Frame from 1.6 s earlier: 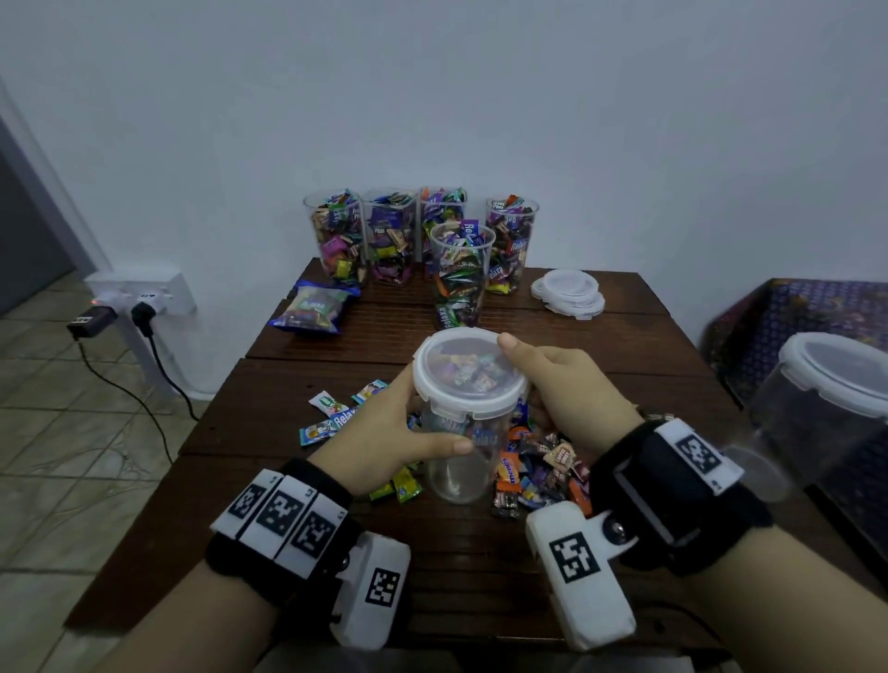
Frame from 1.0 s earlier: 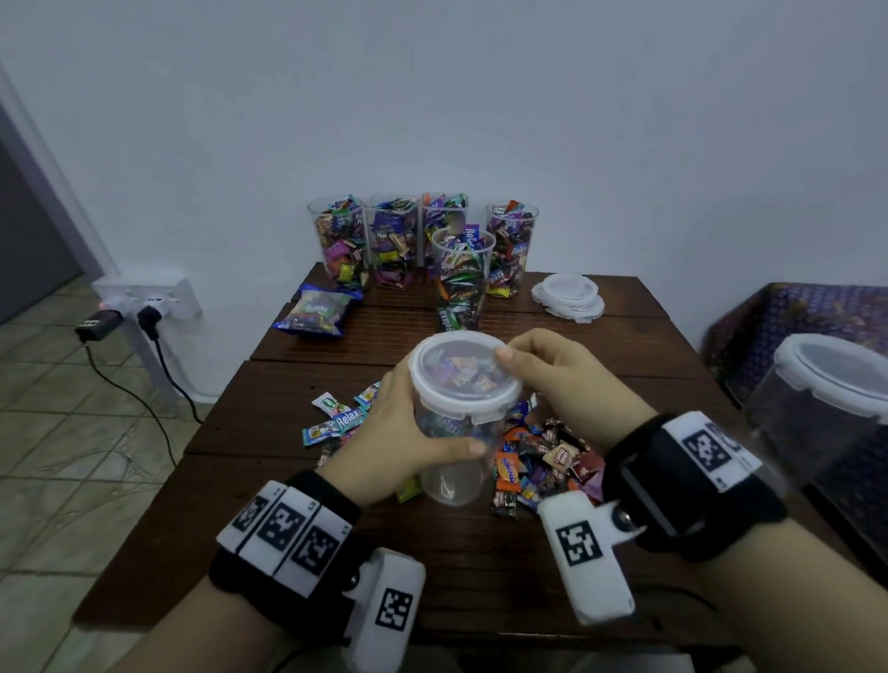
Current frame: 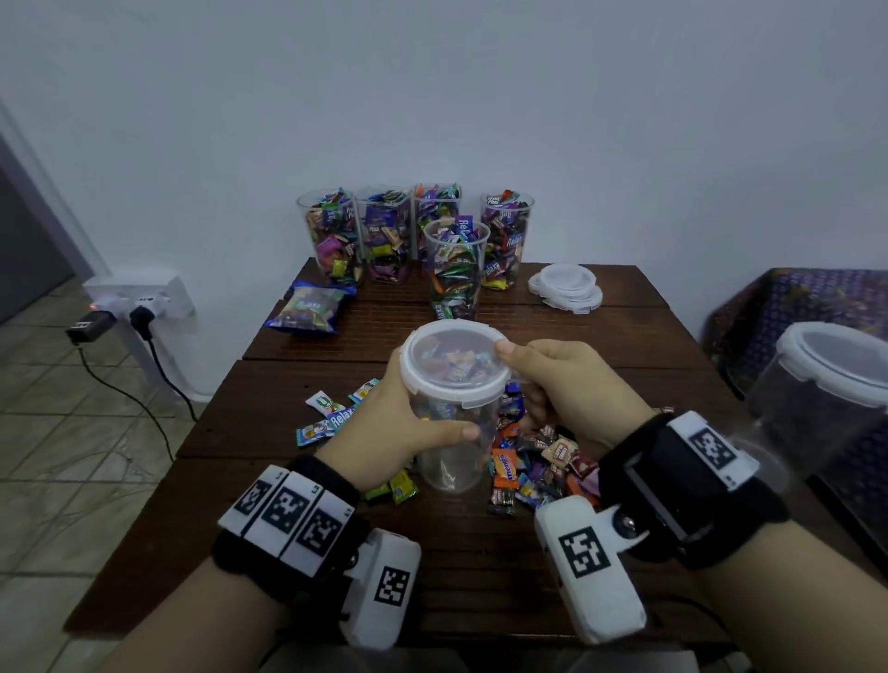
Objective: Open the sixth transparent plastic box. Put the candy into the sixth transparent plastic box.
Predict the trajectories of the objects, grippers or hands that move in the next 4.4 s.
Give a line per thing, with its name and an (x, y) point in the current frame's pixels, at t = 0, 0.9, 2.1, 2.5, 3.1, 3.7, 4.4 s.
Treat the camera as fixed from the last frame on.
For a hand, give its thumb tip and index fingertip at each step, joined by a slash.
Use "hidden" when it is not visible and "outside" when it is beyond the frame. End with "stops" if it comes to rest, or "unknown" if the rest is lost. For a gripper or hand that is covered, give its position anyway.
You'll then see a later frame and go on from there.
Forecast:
round clear lid with white rim: (457, 359) (592, 313) (606, 340) stops
handful of candies with pink wrappers: hidden hidden hidden hidden hidden (407, 338) (398, 309)
handful of candies with green and brown wrappers: hidden hidden hidden hidden hidden (509, 354) (520, 313)
left hand: (486, 431)/(444, 334) (476, 431)/(442, 338) (423, 415)/(418, 339) unknown
right hand: (494, 338)/(523, 377) (605, 315)/(603, 318) (482, 414)/(465, 334) unknown

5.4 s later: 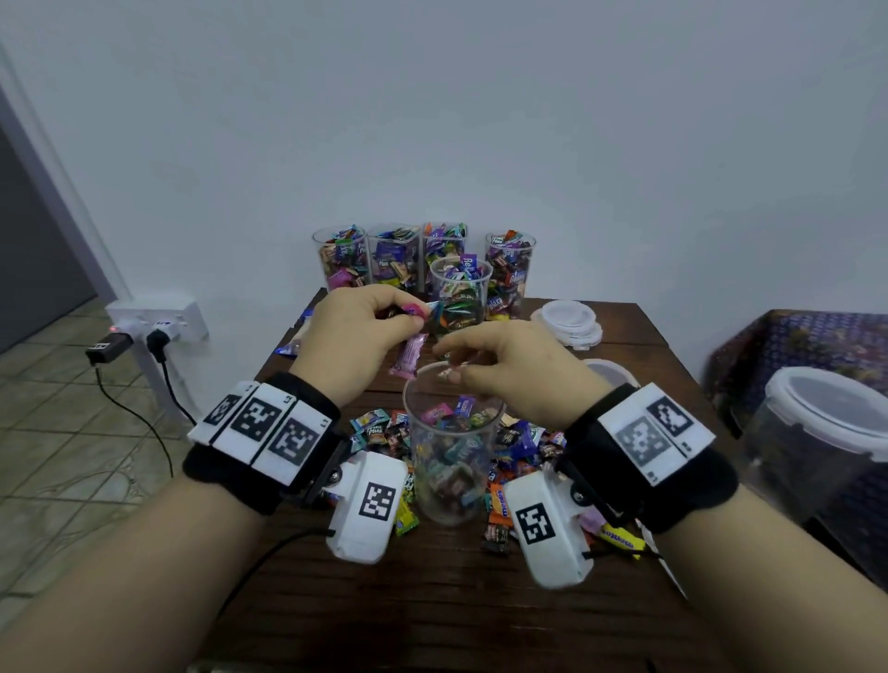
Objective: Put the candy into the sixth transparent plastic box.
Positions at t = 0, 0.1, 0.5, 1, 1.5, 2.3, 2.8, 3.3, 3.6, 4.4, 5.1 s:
handful of candies with pink wrappers: (413, 333) (417, 333) (446, 360) (448, 412) hidden hidden hidden hidden hidden hidden hidden
handful of candies with dark purple wrappers: hidden hidden hidden hidden hidden hidden hidden (376, 400) (384, 371) (404, 338) (434, 344)
handful of candies with dark wrappers: hidden hidden hidden hidden hidden hidden hidden (527, 433) (548, 403) (469, 376) hidden
left hand: (421, 315)/(433, 310) (423, 315)/(436, 310) (453, 341)/(466, 336) (470, 371)/(481, 366) (398, 359)/(387, 323) (400, 488)/(405, 422) (388, 443)/(388, 447) (381, 402)/(378, 403) (390, 371)/(389, 372) (414, 338)/(410, 318) (448, 348)/(451, 339)
right hand: (447, 369)/(430, 345) (451, 369)/(443, 336) (433, 437)/(469, 353) (442, 440)/(461, 369) (440, 452)/(475, 361) (503, 499)/(483, 416) (522, 447)/(502, 444) (537, 437)/(522, 436) (550, 404)/(535, 409) (471, 380)/(453, 378) (433, 441)/(483, 346)

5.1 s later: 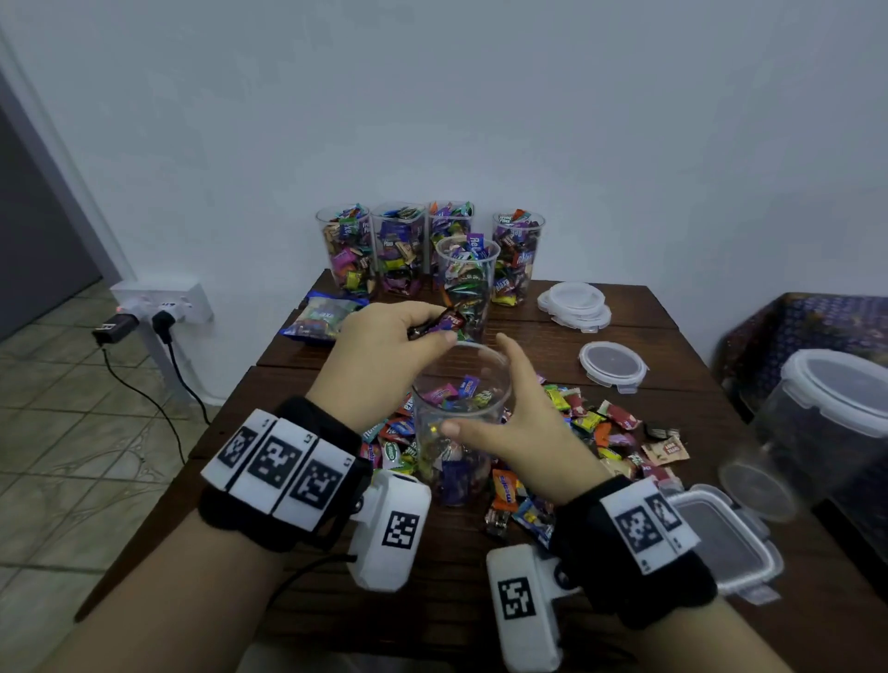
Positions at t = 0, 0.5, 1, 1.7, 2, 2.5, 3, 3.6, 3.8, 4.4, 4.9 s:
handful of red Relaxa candies: hidden hidden hidden hidden hidden hidden (395, 400) (380, 352) (383, 336) (398, 316) (449, 334)
handful of candies with red and brown wrappers: hidden hidden hidden hidden hidden hidden (542, 399) (545, 354) (535, 327) (459, 418) hidden
left hand: (454, 327)/(457, 319) (494, 364)/(504, 346) (425, 321)/(442, 313) (403, 457)/(389, 389) (408, 472)/(412, 437) (401, 431)/(389, 436) (388, 410)/(385, 410) (381, 352)/(351, 367) (385, 332)/(367, 338) (410, 311)/(403, 311) (455, 331)/(457, 334)
right hand: (438, 421)/(490, 326) (441, 423)/(480, 343) (440, 429)/(489, 343) (556, 427)/(589, 383) (527, 473)/(532, 392) (538, 432)/(527, 422) (541, 409)/(536, 414) (541, 354)/(538, 365) (527, 318)/(512, 330) (482, 350)/(451, 325) (437, 424)/(467, 348)

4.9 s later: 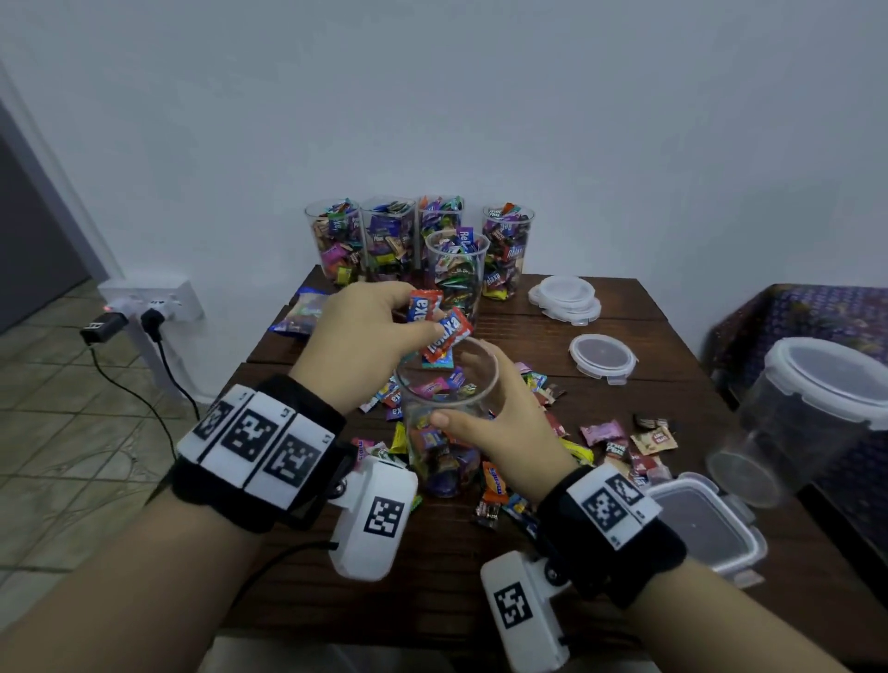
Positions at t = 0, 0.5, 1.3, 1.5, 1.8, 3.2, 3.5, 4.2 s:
handful of red Relaxa candies: (437, 326) (448, 370) (442, 433) stops
left hand: (442, 323)/(444, 325) (470, 347)/(473, 336) (362, 500)/(352, 509) (384, 484)/(385, 493) (363, 455)/(356, 467) (372, 432)/(376, 388) (390, 451)/(405, 380) (410, 402)/(395, 413)
right hand: (426, 416)/(455, 340) (433, 415)/(460, 342) (536, 507)/(535, 522) (521, 495)/(511, 511) (601, 440)/(602, 460) (603, 437)/(623, 412) (555, 433)/(558, 398) (527, 425)/(506, 409)

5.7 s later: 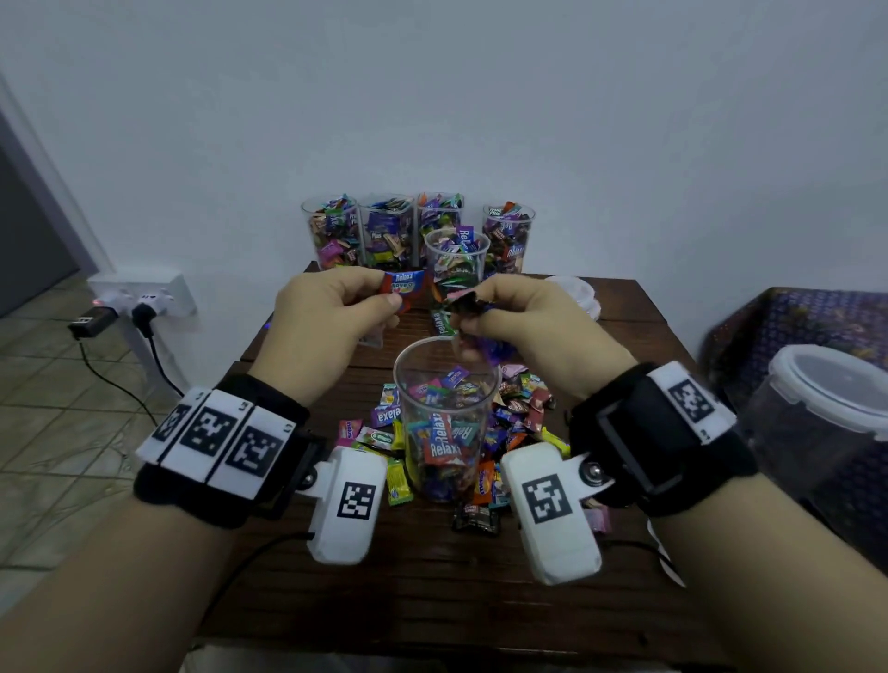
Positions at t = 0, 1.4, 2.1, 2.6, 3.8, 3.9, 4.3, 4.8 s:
handful of candies with blue and red wrappers: (398, 286) (443, 376) hidden hidden hidden hidden hidden hidden
handful of candies with yellow wrappers: hidden hidden hidden hidden (376, 400) (375, 389) (373, 324) (393, 315)
handful of candies with orange and dark wrappers: hidden hidden hidden hidden (524, 414) (528, 406) (531, 336) (451, 348)
left hand: (394, 296)/(407, 287) (450, 334)/(467, 318) (351, 428)/(333, 389) (399, 493)/(401, 407) (379, 393)/(378, 395) (377, 382)/(375, 383) (379, 324)/(381, 317) (397, 313)/(404, 303)
right hand: (461, 328)/(458, 322) (434, 422)/(454, 350) (483, 456)/(501, 383) (504, 513)/(479, 411) (538, 410)/(507, 397) (542, 402)/(507, 388) (538, 337)/(509, 310) (468, 352)/(425, 312)

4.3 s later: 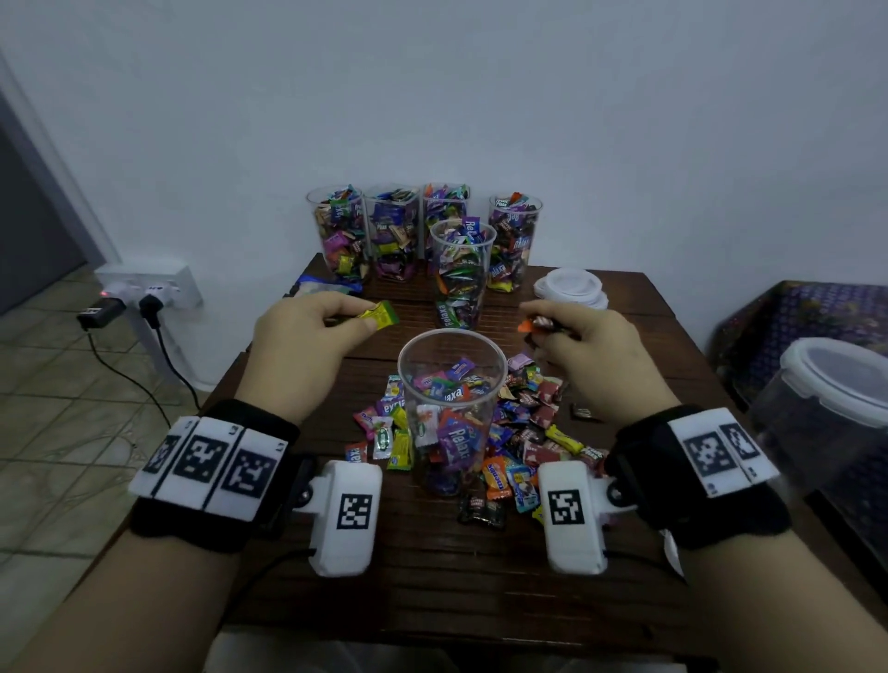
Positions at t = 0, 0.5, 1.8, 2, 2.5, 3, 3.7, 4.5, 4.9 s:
handful of candies with yellow wrappers: (377, 315) (398, 306) (467, 358) (462, 371) (450, 403) stops
handful of candies with orange and dark wrappers: (537, 327) (456, 339) hidden hidden hidden hidden hidden hidden hidden
left hand: (384, 315)/(386, 307) (402, 303)/(409, 293) (467, 356)/(487, 344) (467, 356)/(491, 343) (395, 332)/(404, 300) (438, 389)/(433, 354) (473, 388)/(488, 371) (394, 407)/(402, 395) (384, 402)/(387, 401)
right hand: (544, 329)/(515, 301) (473, 343)/(430, 303) (435, 414)/(463, 342) (435, 415)/(464, 340) (467, 465)/(463, 375) (515, 406)/(525, 345) (485, 408)/(492, 365) (517, 426)/(502, 383) (532, 410)/(518, 398)

